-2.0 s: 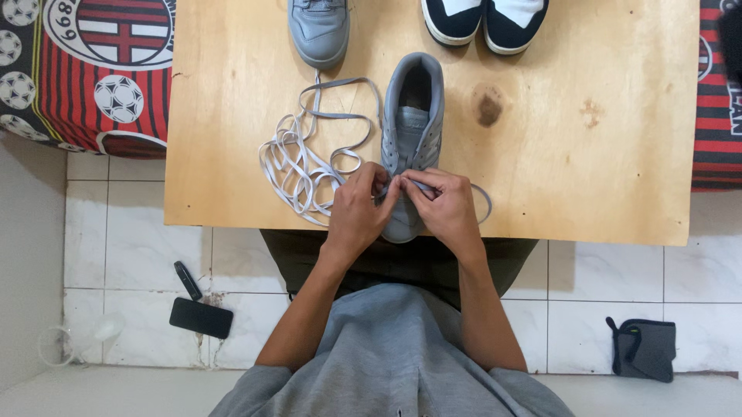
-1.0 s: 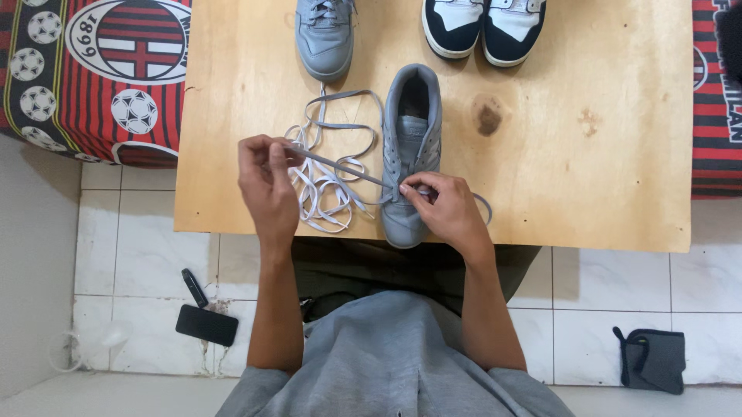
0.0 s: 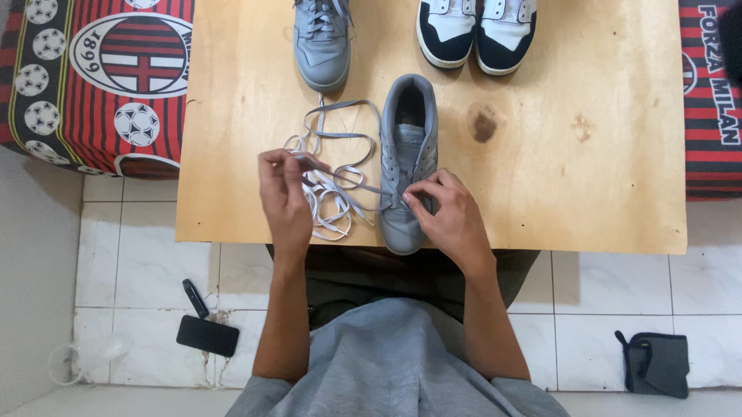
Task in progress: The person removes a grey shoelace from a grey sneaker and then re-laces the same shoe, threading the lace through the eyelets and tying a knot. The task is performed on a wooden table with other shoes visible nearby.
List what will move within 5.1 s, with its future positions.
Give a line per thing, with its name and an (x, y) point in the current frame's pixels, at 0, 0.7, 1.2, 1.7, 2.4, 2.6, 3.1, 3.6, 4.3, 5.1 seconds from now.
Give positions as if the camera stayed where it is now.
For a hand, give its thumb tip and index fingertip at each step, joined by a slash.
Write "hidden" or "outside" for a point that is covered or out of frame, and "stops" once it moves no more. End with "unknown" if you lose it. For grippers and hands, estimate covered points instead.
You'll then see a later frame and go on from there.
grey shoelace: (354, 182) (367, 182) (373, 186) (355, 184) (371, 172) (367, 177) (365, 173) (367, 179) (385, 191) (425, 195)
left hand: (292, 158)/(299, 160) (345, 172)/(345, 173) (388, 196)/(379, 186) (285, 149)/(292, 159) (385, 189)/(372, 187) (378, 186)/(360, 183) (352, 178)/(338, 162) (378, 213)/(377, 201) (402, 225)/(396, 211) (331, 225)/(332, 226)
right hand: (407, 198)/(408, 192) (406, 198)/(408, 192) (405, 199)/(407, 192) (405, 198)/(408, 191) (414, 192)/(410, 184) (393, 215)/(394, 198) (383, 204)/(388, 198) (385, 211)/(386, 199) (415, 207)/(434, 188) (591, 151)/(600, 143)

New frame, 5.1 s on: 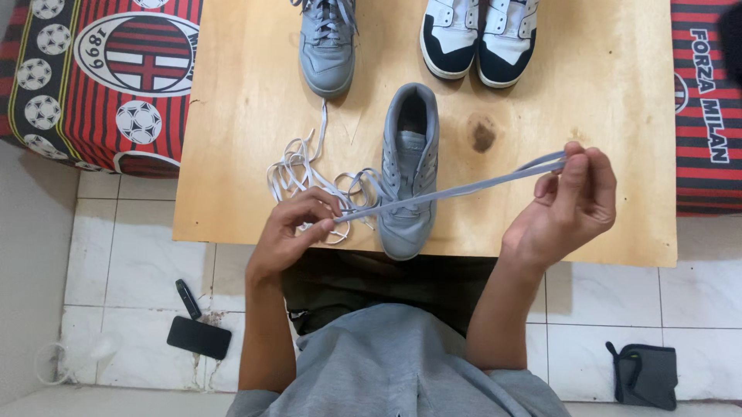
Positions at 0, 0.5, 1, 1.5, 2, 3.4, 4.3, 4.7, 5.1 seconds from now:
grey shoelace: (423, 198) (391, 202) (397, 213) (374, 198) (383, 189) (374, 189) (377, 189) (413, 197) (408, 197)
left hand: (332, 227)/(332, 229) (367, 209)/(371, 185) (376, 250)/(373, 250) (346, 206)/(341, 185) (398, 199)/(398, 195) (407, 198)/(404, 192) stops
right hand: (579, 157)/(588, 150) (430, 187)/(432, 176) (439, 175)/(439, 165) (413, 194)/(424, 167) (419, 189)/(416, 172) (425, 196)/(428, 187) (421, 209)/(424, 200) (459, 184)/(454, 185) (408, 204)/(420, 192)

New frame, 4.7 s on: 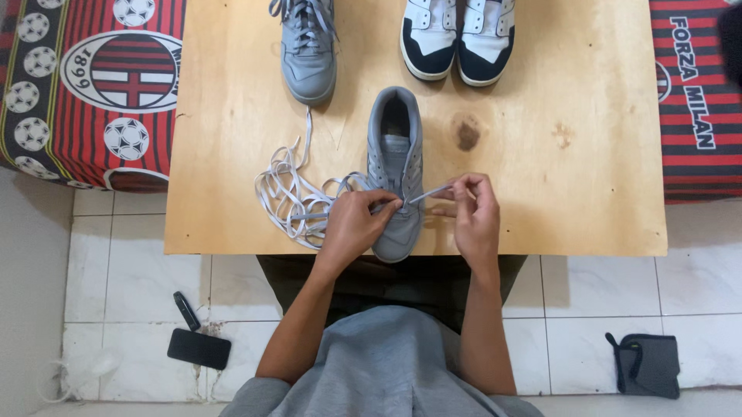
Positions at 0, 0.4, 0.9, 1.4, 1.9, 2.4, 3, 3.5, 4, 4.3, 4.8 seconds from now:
grey shoelace: (406, 200) (400, 201) (411, 198) (412, 198) (415, 199) (421, 192) (418, 191) (418, 195) (432, 197) (439, 191) (415, 205)
right hand: (451, 186)/(447, 186) (400, 208)/(412, 195) (447, 180)/(447, 180) (416, 199)/(422, 196) (408, 205)/(422, 202) (425, 192)/(430, 192) (422, 194)/(429, 190) (417, 203)/(423, 195) (455, 179)/(456, 175) (505, 170)/(507, 166) (413, 205)/(419, 201)

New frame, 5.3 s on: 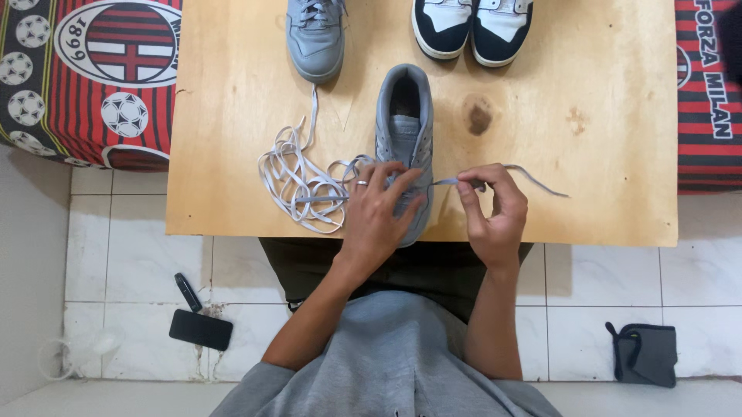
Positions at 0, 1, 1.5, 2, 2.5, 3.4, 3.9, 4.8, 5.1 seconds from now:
grey shoelace: (443, 182) (452, 177) (442, 174) (454, 179) (459, 190) (432, 165) (416, 166) (390, 169) (417, 167)
left hand: (421, 199)/(416, 175) (432, 192)/(436, 166) (428, 195)/(429, 168) (433, 194)/(433, 169) (435, 201)/(435, 196) (428, 177)/(427, 157) (399, 162)/(407, 159) (335, 146)/(353, 145) (311, 141)/(330, 137)
right hand: (460, 182)/(463, 177) (455, 189)/(448, 203) (442, 183)/(440, 178) (507, 167)/(500, 162) (562, 170)/(553, 164) (432, 180)/(438, 166) (415, 194)/(414, 184) (449, 196)/(452, 190) (523, 190)/(527, 185)

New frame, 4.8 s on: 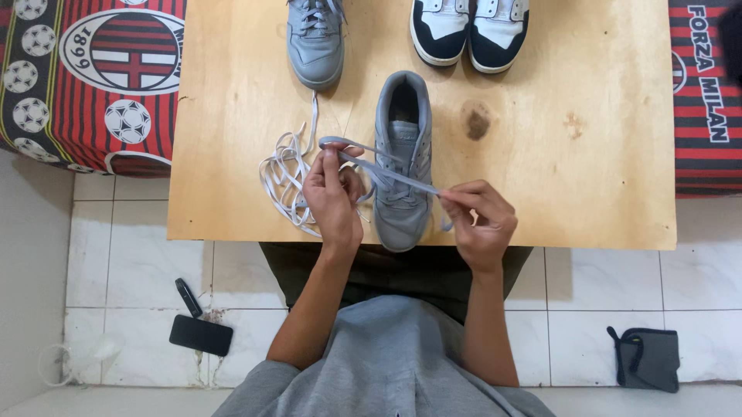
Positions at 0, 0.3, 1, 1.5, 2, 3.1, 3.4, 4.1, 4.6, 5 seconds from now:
grey shoelace: (385, 173) (411, 171) (417, 180) (416, 186) (408, 184) (392, 187) (396, 185) (374, 182) (385, 189) (363, 180)
left hand: (330, 150)/(348, 149) (306, 146)/(326, 141) (402, 188)/(411, 172) (391, 181)/(391, 158) (394, 179)/(381, 176) (360, 179)/(358, 177) (357, 173)/(342, 159) (320, 165)/(316, 165) (382, 183)/(375, 180) (321, 158)/(321, 160)
right hand: (444, 198)/(446, 193) (516, 192)/(519, 187) (432, 197)/(427, 176) (416, 185)/(417, 182) (405, 177)/(409, 169) (393, 187)/(397, 183) stops

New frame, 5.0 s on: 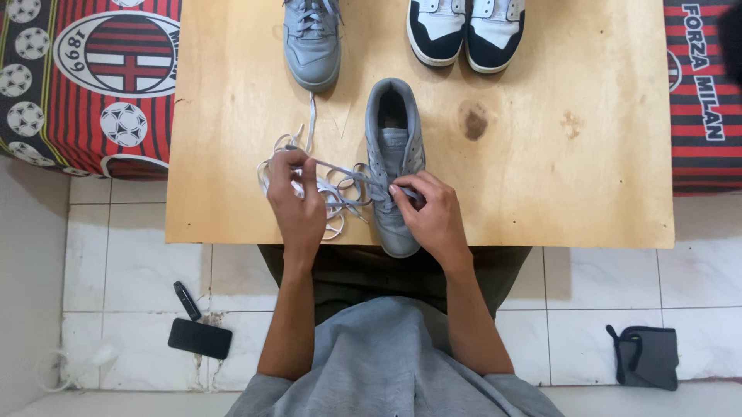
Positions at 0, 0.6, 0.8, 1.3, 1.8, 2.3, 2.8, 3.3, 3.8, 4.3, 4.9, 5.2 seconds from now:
left hand: (317, 160)/(317, 161) (322, 162)/(325, 162) (341, 161)/(336, 165) (354, 175)/(350, 178) (382, 191)/(365, 177) (349, 173)/(350, 169) (374, 186)/(370, 183) (374, 186)/(373, 184) (376, 174)/(375, 171) (369, 179)/(368, 177) stops
right hand: (392, 188)/(395, 184) (392, 189)/(396, 184) (391, 188)/(395, 185) (397, 190)/(399, 181) (397, 195)/(399, 180) (400, 197)/(400, 178) (401, 197)/(401, 185) (419, 186)/(413, 181) (403, 197)/(404, 192) (400, 204)/(401, 193) (397, 202)/(400, 191) (397, 197)/(398, 191)

